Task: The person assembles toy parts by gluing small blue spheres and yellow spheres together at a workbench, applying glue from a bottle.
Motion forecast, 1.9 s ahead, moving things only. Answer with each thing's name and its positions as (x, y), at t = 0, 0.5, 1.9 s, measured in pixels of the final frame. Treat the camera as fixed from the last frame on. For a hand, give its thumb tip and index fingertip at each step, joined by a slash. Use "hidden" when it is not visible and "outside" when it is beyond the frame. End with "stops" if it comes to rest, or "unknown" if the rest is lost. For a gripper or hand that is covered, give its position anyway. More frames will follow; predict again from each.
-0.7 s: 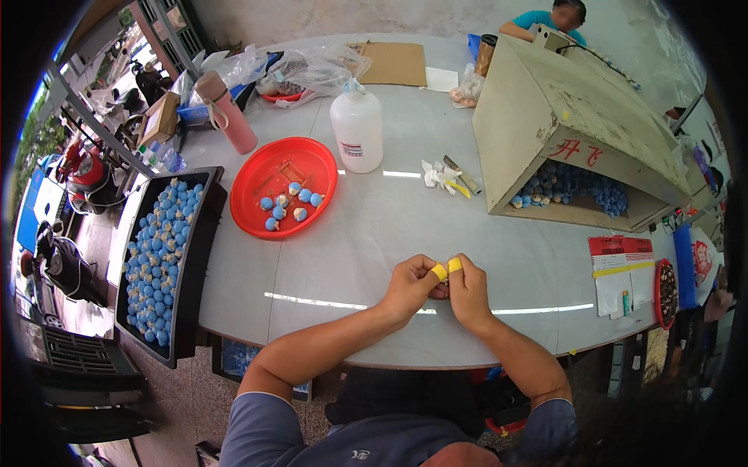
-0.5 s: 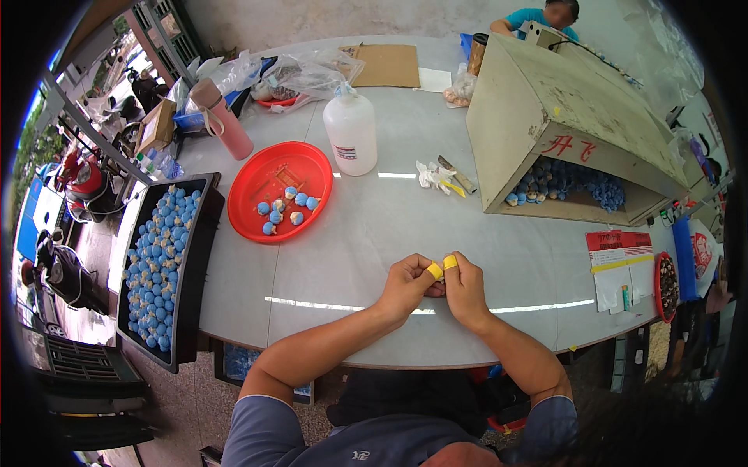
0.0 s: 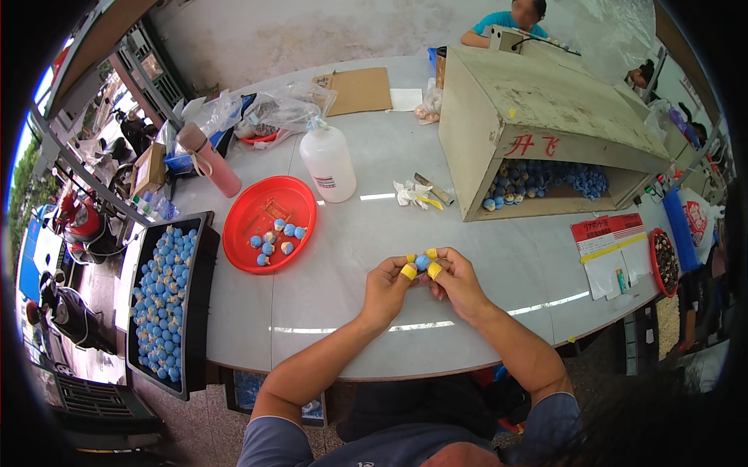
left hand: (415, 265)/(415, 260) (415, 277)/(417, 270) (416, 280)/(414, 271)

